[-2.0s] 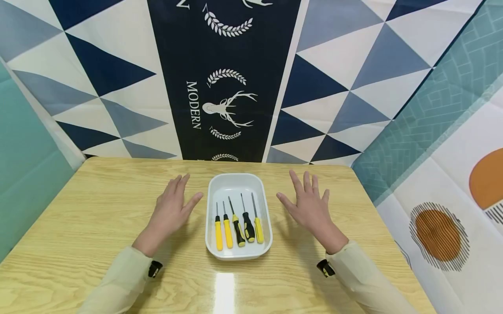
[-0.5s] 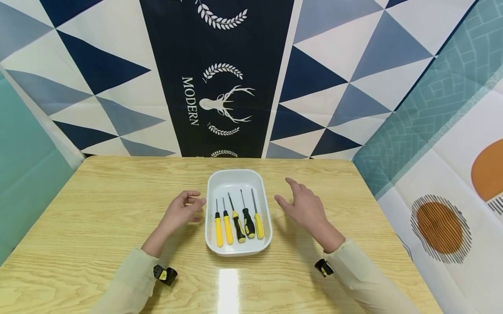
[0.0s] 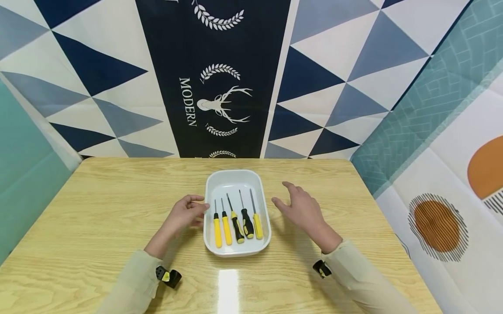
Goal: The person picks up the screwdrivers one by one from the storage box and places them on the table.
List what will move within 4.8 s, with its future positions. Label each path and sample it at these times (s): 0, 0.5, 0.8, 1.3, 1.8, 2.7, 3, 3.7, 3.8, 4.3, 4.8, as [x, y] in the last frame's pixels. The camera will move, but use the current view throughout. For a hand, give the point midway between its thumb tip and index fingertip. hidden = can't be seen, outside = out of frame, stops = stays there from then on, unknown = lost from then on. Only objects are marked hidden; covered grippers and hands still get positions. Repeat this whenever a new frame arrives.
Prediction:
right hand: [287, 190] [283, 193] [281, 194] [275, 195] [268, 196] [243, 206] [239, 209] [234, 211] [234, 211] [235, 210] [237, 215]

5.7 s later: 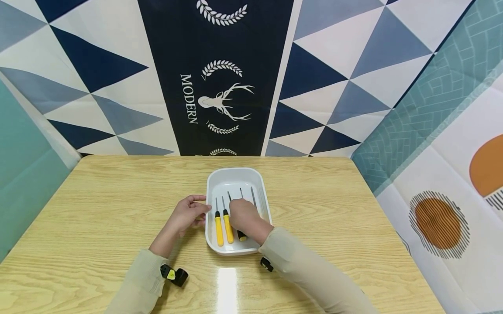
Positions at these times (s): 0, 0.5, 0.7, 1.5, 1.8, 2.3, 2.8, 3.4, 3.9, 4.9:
black and yellow grip screwdriver: [236, 217] [235, 216] [234, 216] [234, 212] [233, 212] [235, 209] [234, 207] [237, 203] [242, 199] [248, 195]
right hand: [243, 219] [241, 219] [240, 219] [241, 216] [238, 211] [241, 208] [240, 206] [243, 203] [248, 199] [255, 195]

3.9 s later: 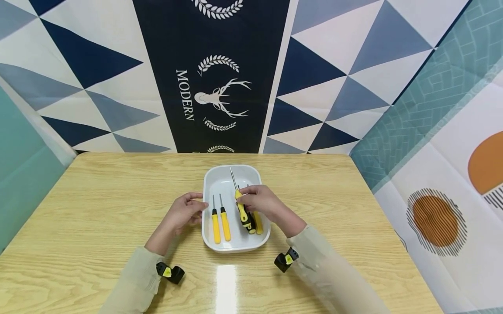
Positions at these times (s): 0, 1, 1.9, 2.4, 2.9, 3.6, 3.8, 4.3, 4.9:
black and yellow grip screwdriver: [239, 197] [245, 193] [254, 191] [259, 191] [264, 192] [275, 193] [277, 194] [283, 196] [286, 199]
right hand: [245, 197] [252, 192] [260, 191] [266, 190] [271, 191] [282, 190] [285, 191] [291, 193] [295, 198]

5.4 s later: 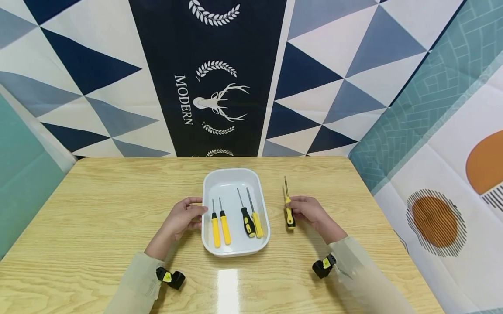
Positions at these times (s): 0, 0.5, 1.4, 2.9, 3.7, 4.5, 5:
right hand: [297, 202] [300, 202] [302, 203] [301, 205] [302, 204] [305, 202] [307, 200]

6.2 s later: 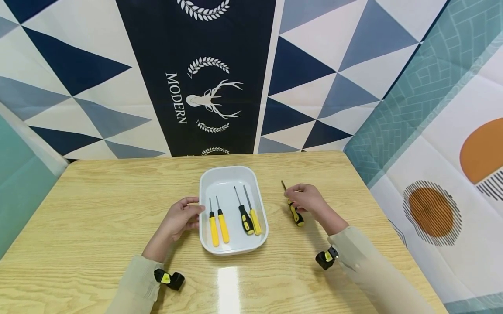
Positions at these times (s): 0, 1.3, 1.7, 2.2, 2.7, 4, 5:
right hand: [294, 193] [275, 191] [268, 193] [260, 195] [249, 199] [231, 207] [226, 212]

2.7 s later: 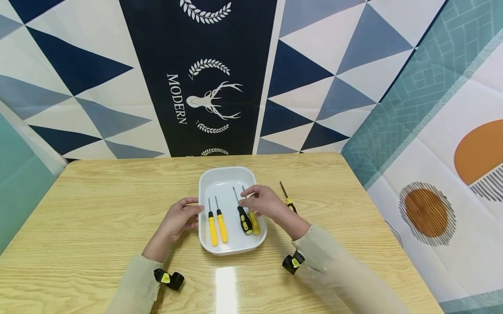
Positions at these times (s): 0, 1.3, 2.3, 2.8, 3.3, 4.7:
right hand: [249, 199] [230, 207] [226, 212] [226, 213] [228, 217] [229, 219]

